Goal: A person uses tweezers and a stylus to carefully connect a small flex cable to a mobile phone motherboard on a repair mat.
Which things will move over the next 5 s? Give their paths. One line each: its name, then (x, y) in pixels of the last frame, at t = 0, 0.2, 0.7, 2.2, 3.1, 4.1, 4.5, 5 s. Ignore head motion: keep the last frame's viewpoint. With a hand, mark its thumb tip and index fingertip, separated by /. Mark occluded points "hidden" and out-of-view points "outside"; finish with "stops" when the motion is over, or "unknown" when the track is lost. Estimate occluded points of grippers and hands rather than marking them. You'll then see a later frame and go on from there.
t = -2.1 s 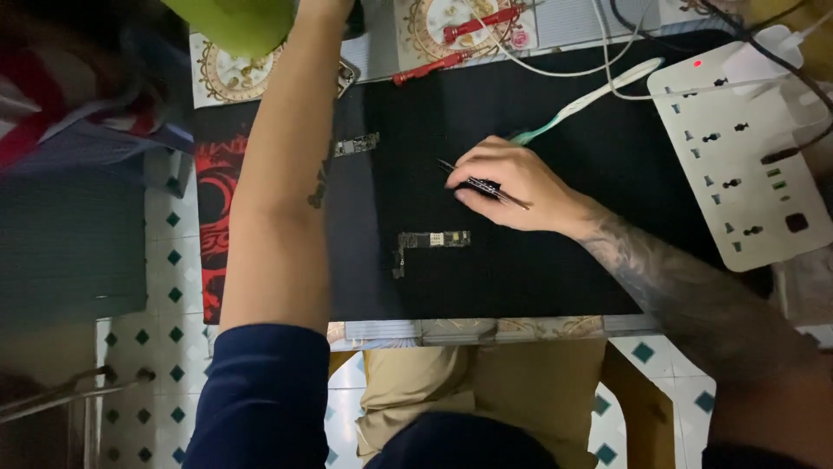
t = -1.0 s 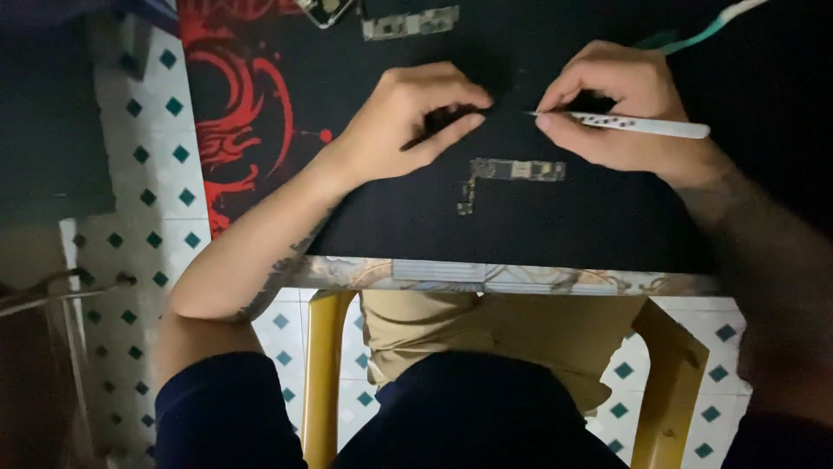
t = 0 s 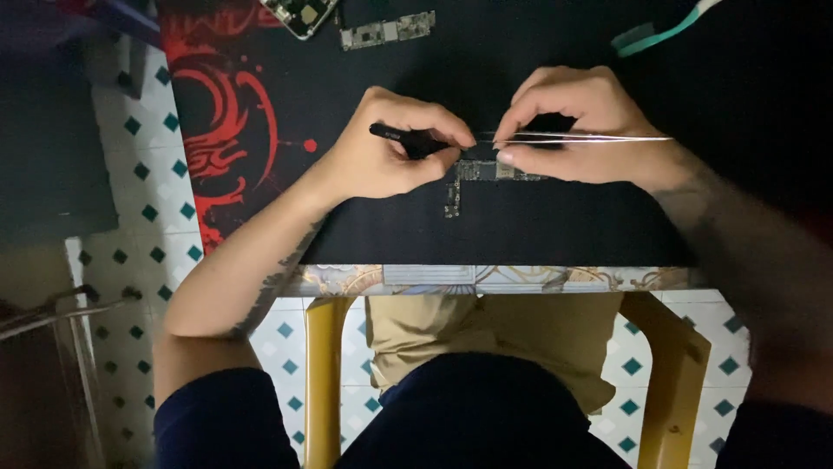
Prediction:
silver perforated tweezers: (578, 138) (584, 132) (599, 132) (586, 146) (594, 140) (579, 159) stops
black stylus tool: (419, 139) (437, 160) (427, 156) (435, 163) stops
left hand: (463, 146)/(474, 147) (478, 175)/(488, 168) (478, 161)/(481, 167) (481, 167)/(484, 174) (482, 168)/(485, 176) (480, 177)/(481, 183) (478, 168)/(480, 173) (481, 169)/(484, 177)
right hand: (499, 149)/(501, 139) (502, 144)/(502, 135) (506, 157)/(524, 145) (514, 165)/(536, 161) (520, 168)/(544, 159) (505, 181)/(526, 173) stops

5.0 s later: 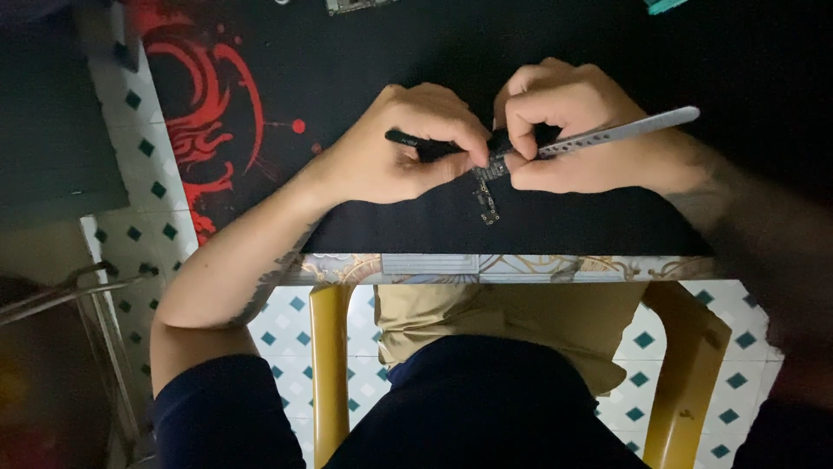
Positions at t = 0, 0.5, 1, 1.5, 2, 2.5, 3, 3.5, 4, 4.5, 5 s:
right hand: (512, 160)/(538, 154) (512, 157)/(539, 154) (516, 156)/(545, 155) (516, 164)/(542, 157) (515, 149)/(546, 159) (515, 149)/(546, 157) (520, 147)/(550, 156) stops

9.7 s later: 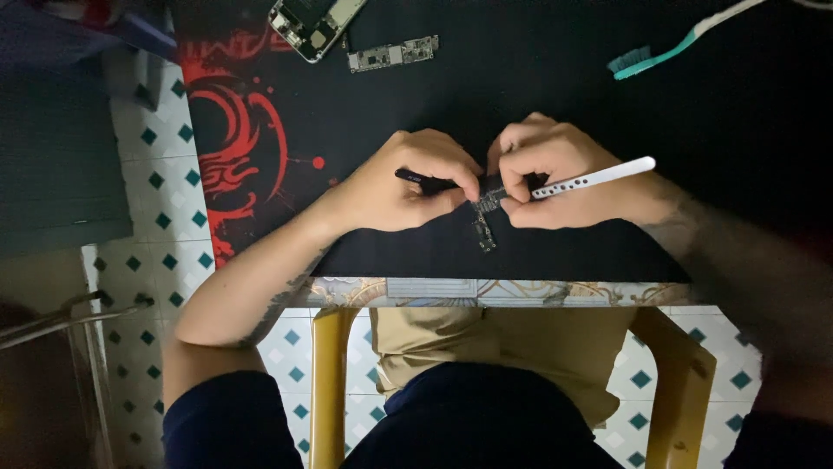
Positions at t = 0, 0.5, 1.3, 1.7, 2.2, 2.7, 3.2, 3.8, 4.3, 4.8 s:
silver perforated tweezers: (574, 182) (574, 181) (575, 181) (572, 178) (572, 175) (575, 176) (573, 172) (584, 163) (581, 167) (577, 170)
L-shaped phone motherboard: (492, 201) (492, 201) (492, 200) (493, 201) (493, 201) (493, 201) (493, 200) (501, 183) stops
right hand: (505, 197)/(536, 202) (505, 195)/(533, 201) (506, 196)/(536, 201) (507, 193)/(536, 199) (508, 192)/(537, 200) (506, 190)/(533, 200) (510, 187)/(535, 195) (517, 171)/(540, 185) (515, 178)/(538, 188) (510, 180)/(534, 191)

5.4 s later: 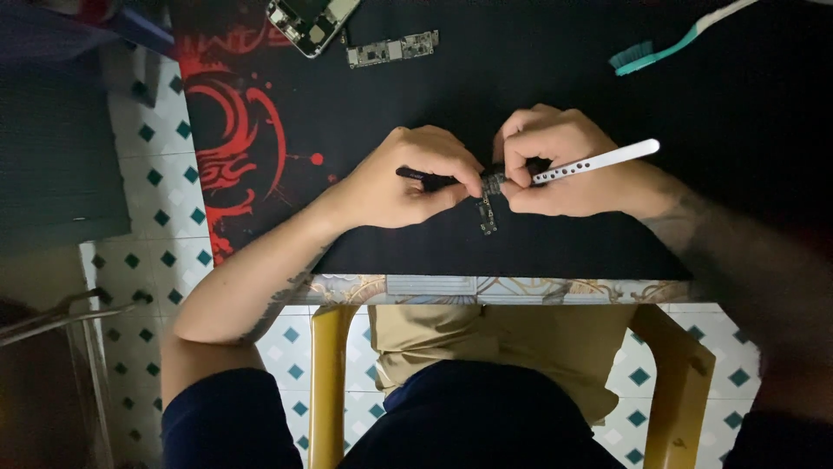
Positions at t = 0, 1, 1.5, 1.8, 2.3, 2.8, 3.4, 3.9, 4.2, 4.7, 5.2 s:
silver perforated tweezers: (577, 167) (576, 166) (578, 164) (579, 162) (576, 162) (576, 162) (574, 155) (576, 164) (580, 151) (597, 165) (590, 166)
L-shaped phone motherboard: (496, 184) (498, 182) (497, 184) (496, 184) (496, 184) (496, 183) (504, 182) (517, 171) (516, 172) (508, 172) (505, 173)
left hand: (474, 180)/(488, 200) (474, 183)/(489, 202) (476, 182)/(489, 201) (474, 180)/(488, 201) (475, 180)/(490, 202) (475, 181)/(489, 201) (477, 176)/(483, 177) (482, 173)/(485, 176) (484, 181)/(485, 186) stops
right hand: (509, 177)/(533, 187) (507, 177)/(535, 191) (510, 176)/(535, 189) (511, 175)/(536, 184) (509, 175)/(535, 187) (510, 175)/(536, 184) (511, 166)/(514, 147) (519, 170)/(534, 155) (517, 136)/(507, 124) (517, 186)/(530, 184) (512, 186)/(522, 185)

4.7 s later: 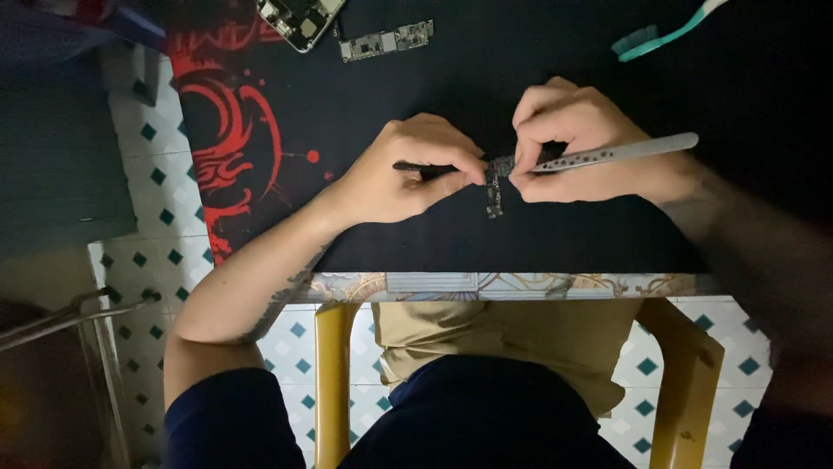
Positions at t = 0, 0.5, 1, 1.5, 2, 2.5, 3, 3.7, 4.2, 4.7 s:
silver perforated tweezers: (599, 156) (591, 158) (589, 152) (589, 153) (590, 157) (596, 145) (567, 133) (586, 138) (597, 148) (595, 146)
right hand: (516, 180)/(530, 177) (511, 180)/(522, 179) (511, 167)/(526, 169) (508, 173)/(524, 174) (508, 176)/(522, 177) (512, 165)/(516, 161) (501, 131)/(497, 108) (514, 128)/(519, 118) (517, 178)/(545, 169) (520, 180)/(543, 169)

